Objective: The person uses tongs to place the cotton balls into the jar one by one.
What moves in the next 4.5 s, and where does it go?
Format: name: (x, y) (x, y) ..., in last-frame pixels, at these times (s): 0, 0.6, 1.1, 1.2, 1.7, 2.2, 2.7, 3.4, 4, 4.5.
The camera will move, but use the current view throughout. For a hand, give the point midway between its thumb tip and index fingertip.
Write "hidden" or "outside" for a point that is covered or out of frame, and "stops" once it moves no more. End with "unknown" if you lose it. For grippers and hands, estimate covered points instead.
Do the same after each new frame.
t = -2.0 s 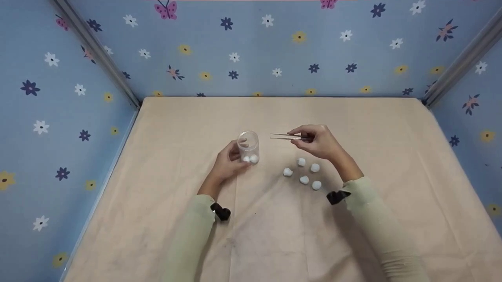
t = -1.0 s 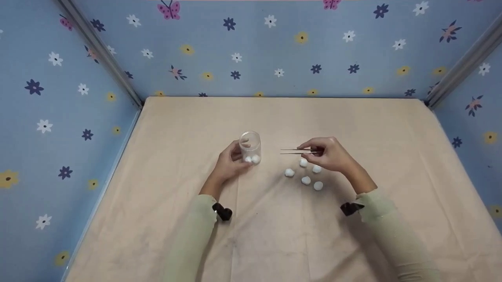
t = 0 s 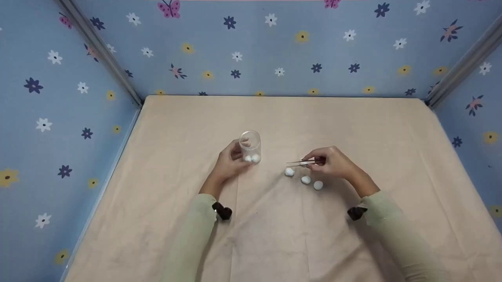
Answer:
metal tweezers: (305, 163) (304, 167) (305, 168) (305, 168) (305, 168) (305, 167) (308, 161) (311, 151) (309, 144) (305, 140)
white cotton ball: (289, 172) (289, 172) (289, 172) (289, 172) (290, 174) (291, 173) (293, 166) (294, 155) (291, 147) (286, 142)
right hand: (300, 161) (301, 165) (302, 167) (302, 167) (302, 168) (304, 166) (305, 160) (306, 150) (304, 143) (300, 138)

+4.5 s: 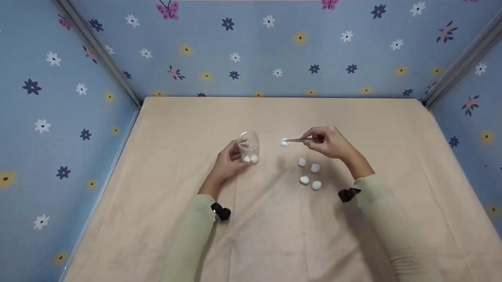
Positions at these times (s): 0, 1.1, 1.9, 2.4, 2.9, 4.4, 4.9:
metal tweezers: (303, 140) (289, 129) (274, 128) (268, 130) (268, 132) (287, 135) (296, 138)
white cotton ball: (285, 143) (270, 130) (255, 130) (250, 133) (247, 152) stops
right hand: (298, 139) (283, 128) (268, 127) (263, 129) (262, 131) (281, 133) (289, 137)

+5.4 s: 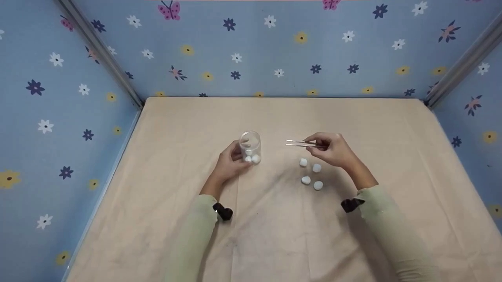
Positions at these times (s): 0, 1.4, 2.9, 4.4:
metal tweezers: (306, 144) (321, 155) (320, 160) (321, 148)
white cotton ball: (304, 162) (304, 162) (303, 163) (305, 151)
right hand: (300, 143) (316, 153) (317, 158) (318, 147)

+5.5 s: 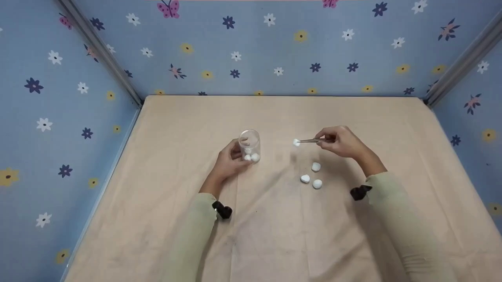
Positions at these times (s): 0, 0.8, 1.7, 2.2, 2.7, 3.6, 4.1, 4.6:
metal tweezers: (315, 140) (303, 136) (286, 131) (276, 131) (271, 131) (271, 132) (276, 132) (291, 135)
white cotton ball: (296, 143) (283, 139) (266, 133) (257, 133) (252, 134) hidden hidden hidden
right hand: (311, 139) (298, 135) (281, 130) (272, 129) (268, 130) (267, 130) (273, 130) (286, 134)

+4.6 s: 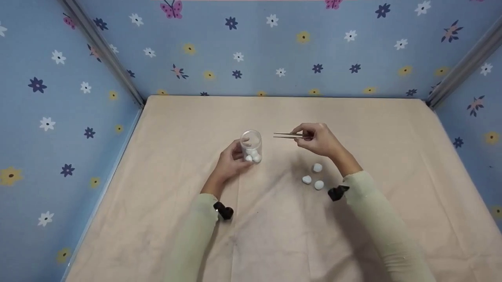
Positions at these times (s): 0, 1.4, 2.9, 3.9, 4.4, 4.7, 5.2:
metal tweezers: (293, 136) (328, 147) (335, 162) (335, 165) (337, 159) (338, 154) (340, 148)
white cotton ball: (318, 168) (318, 168) (318, 168) (317, 169) (319, 162) (319, 156) (321, 147)
right hand: (288, 134) (323, 145) (331, 161) (332, 163) (333, 158) (333, 153) (334, 147)

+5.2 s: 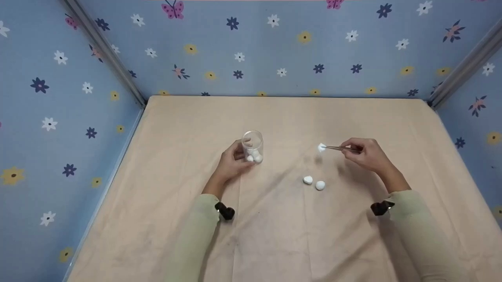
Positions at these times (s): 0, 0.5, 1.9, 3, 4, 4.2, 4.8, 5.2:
metal tweezers: (341, 148) (338, 144) (308, 134) (278, 130) (274, 132) (274, 132) (274, 134) (279, 135)
white cotton ball: (322, 147) (318, 143) (289, 134) (258, 131) (254, 132) (255, 133) hidden hidden
right hand: (335, 147) (332, 143) (304, 133) (275, 128) (270, 130) (270, 131) (271, 132) (276, 133)

